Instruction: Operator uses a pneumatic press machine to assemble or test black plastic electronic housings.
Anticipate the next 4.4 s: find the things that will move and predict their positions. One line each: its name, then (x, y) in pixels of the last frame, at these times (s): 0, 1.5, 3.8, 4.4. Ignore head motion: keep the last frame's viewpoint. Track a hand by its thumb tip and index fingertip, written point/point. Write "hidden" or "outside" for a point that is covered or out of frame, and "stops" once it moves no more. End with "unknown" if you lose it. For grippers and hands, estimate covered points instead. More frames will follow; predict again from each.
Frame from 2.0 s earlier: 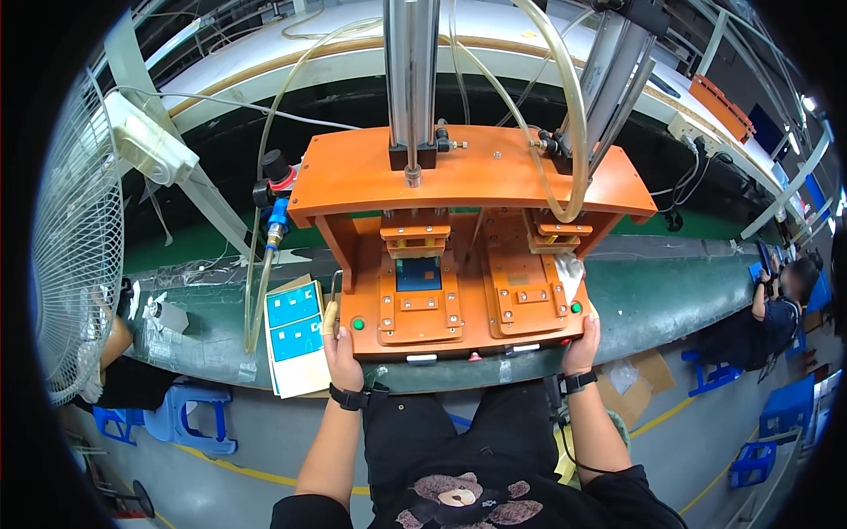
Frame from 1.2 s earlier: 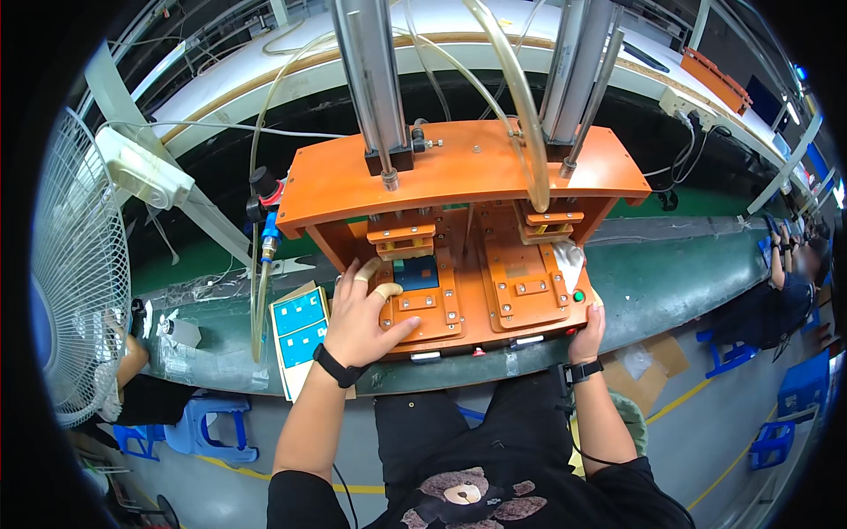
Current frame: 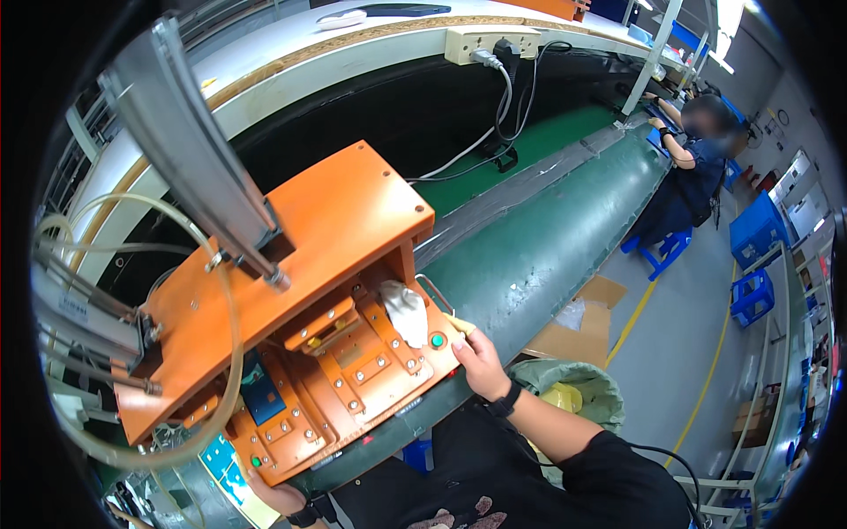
black plastic housing: hidden (519, 324) (286, 421) (286, 421)
left hand: (247, 471)/(242, 453) (263, 487)/(236, 472) (270, 478)/(246, 467) (227, 465)/(228, 464)
right hand: (455, 342)/(446, 320) (533, 402)/(505, 358) (383, 507)/(358, 498) (313, 522)/(288, 501)

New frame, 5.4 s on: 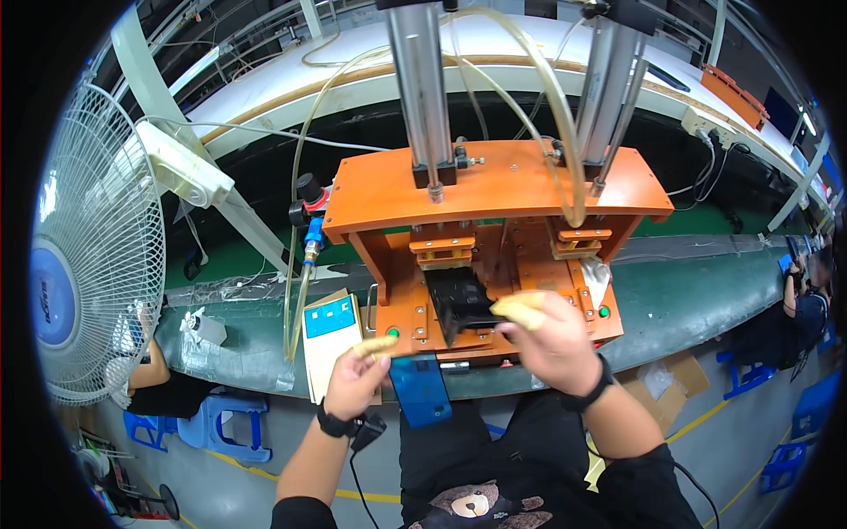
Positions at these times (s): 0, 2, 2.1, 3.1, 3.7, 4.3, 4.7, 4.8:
blue adhesive film: (421, 389) (440, 284) (440, 284) (452, 274) stops
left hand: (386, 363)/(391, 343) (421, 260)/(422, 239) (420, 260)/(421, 240) (428, 290)/(421, 265) (371, 332)/(362, 310) (372, 341)/(371, 319) (369, 342)/(369, 320) unknown
right hand: (509, 329)/(508, 316) (611, 320)/(608, 303) stops

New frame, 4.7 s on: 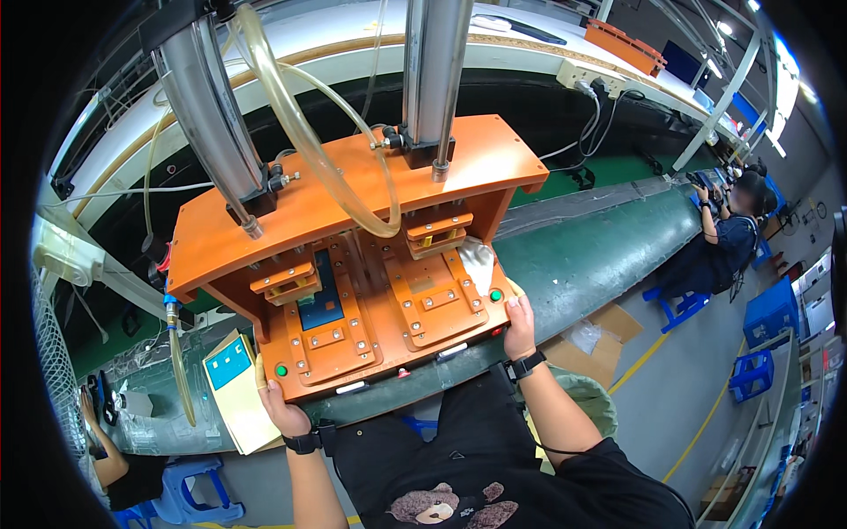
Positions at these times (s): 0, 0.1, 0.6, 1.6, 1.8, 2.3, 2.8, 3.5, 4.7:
black plastic housing: hidden hidden (567, 173) (567, 173) (545, 168) (551, 188) (559, 310) (349, 356) (322, 320)
right hand: (510, 299)/(504, 280) (510, 299)/(504, 280) (509, 300)/(501, 281) (546, 213)/(547, 207) (543, 189)/(564, 174) (559, 218)/(572, 190) (592, 379)/(550, 355) (406, 400)/(359, 383) (455, 399)/(422, 412)

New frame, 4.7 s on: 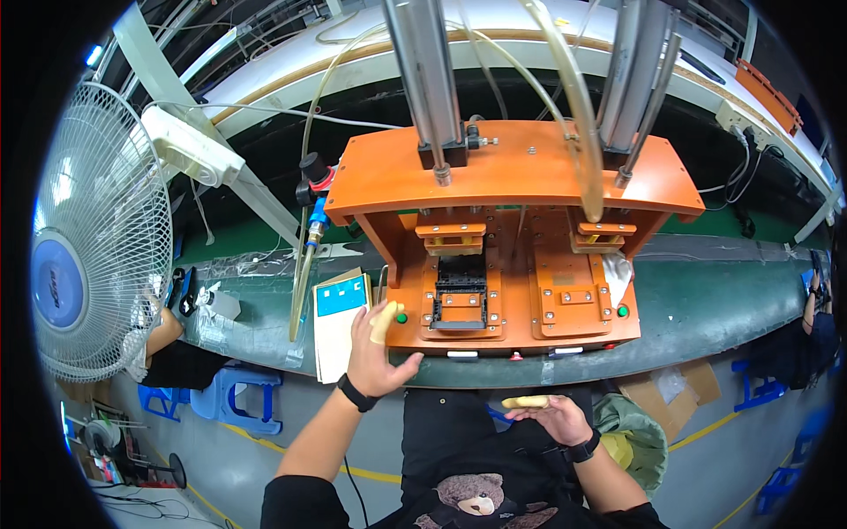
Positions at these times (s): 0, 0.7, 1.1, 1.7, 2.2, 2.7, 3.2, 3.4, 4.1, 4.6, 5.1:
black plastic housing: (461, 287) (461, 287) (461, 287) (461, 287) (461, 287) (461, 287) (461, 287) (463, 273) (682, 321) hidden hidden
blue adhesive film: (340, 295) (340, 295) (348, 316) (398, 395) (404, 383) (441, 371) (456, 375) (442, 367) (450, 305) (451, 277) (458, 266)
pale yellow backing sheet: (341, 328) (341, 328) (352, 357) (418, 419) (424, 420) (610, 423) hidden hidden hidden hidden hidden
left hand: (418, 357)/(396, 306) (385, 377)/(374, 360) (380, 408)/(374, 395) (458, 460)/(455, 449) (434, 414)/(426, 401) (391, 368)/(394, 361) (422, 368)/(422, 363) (410, 369)/(407, 364) (432, 256)/(435, 241) (434, 231)/(438, 214) (449, 228)/(453, 214)
right hand: (549, 397)/(513, 400) (486, 406)/(469, 391) (419, 384)/(407, 374) (433, 412)/(429, 411) (438, 420)/(432, 410) (625, 428)/(626, 422) (605, 395)/(608, 384) (478, 350)/(479, 324) (732, 338)/(727, 328) (644, 237)/(634, 241) (640, 238)/(634, 245)

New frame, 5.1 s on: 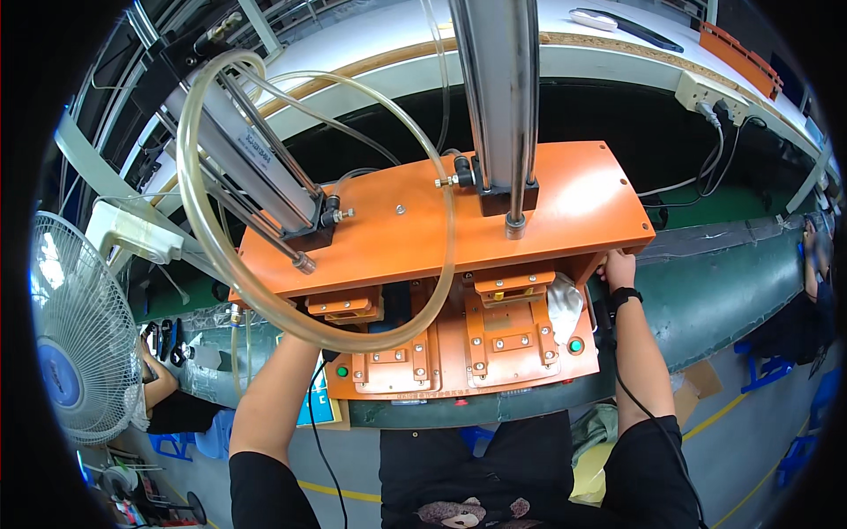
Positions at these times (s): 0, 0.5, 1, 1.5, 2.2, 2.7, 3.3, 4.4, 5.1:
black plastic housing: hidden hidden hidden (655, 264) (470, 417) (392, 353) (393, 331) (410, 339) (410, 339)
left hand: (379, 274)/(384, 257) (394, 282)/(397, 263) (393, 315)/(392, 295) (360, 373)/(350, 332) (441, 510)/(441, 454) (387, 402)/(377, 354) (382, 384)/(383, 337) (348, 416)/(329, 398) (326, 412)/(322, 409)
right hand: (608, 242)/(602, 250) (607, 240)/(603, 242) (620, 216)/(623, 212) (668, 249)/(655, 250) (483, 494)/(446, 437) (452, 418)/(421, 405) (462, 440)/(448, 419) (380, 424)/(377, 419) (355, 413)/(362, 413)

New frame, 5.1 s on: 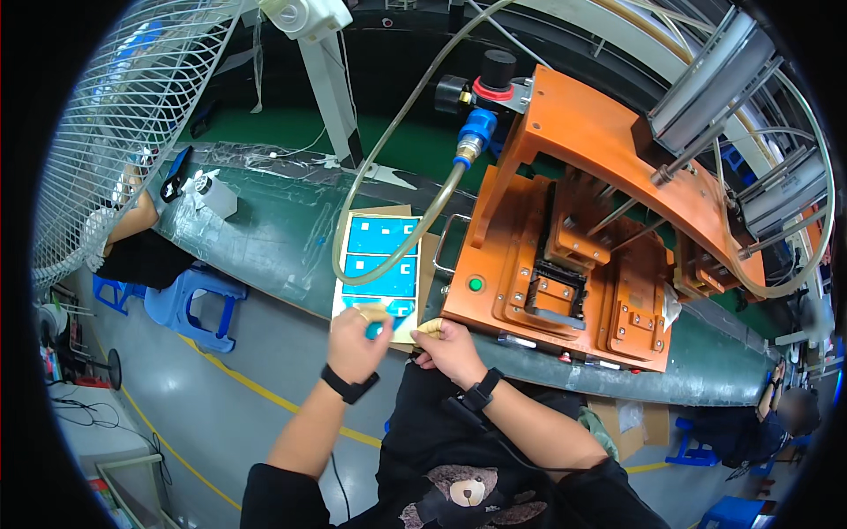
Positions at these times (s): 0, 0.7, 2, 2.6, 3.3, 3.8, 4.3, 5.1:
black plastic housing: (557, 283) (547, 272) (643, 289) hidden hidden hidden hidden hidden
black plastic housing: hidden hidden hidden hidden hidden (714, 272) (700, 256) (682, 398)
blue adhesive film: (383, 317) (336, 350) (520, 245) (528, 254) (567, 261) stops
left hand: (384, 321)/(382, 316) (297, 342)/(294, 312) (503, 200)/(508, 172) (495, 211)/(501, 189) (494, 301)/(482, 245) (484, 288)/(462, 249) (508, 293)/(464, 246) (514, 356)/(502, 290)
right hand: (412, 333)/(415, 335) (564, 336)/(579, 317) (666, 286)/(656, 285) (663, 291)/(657, 292) (650, 259)/(657, 244) (636, 240)/(654, 215) (697, 274)/(699, 276) (646, 470)/(638, 408)

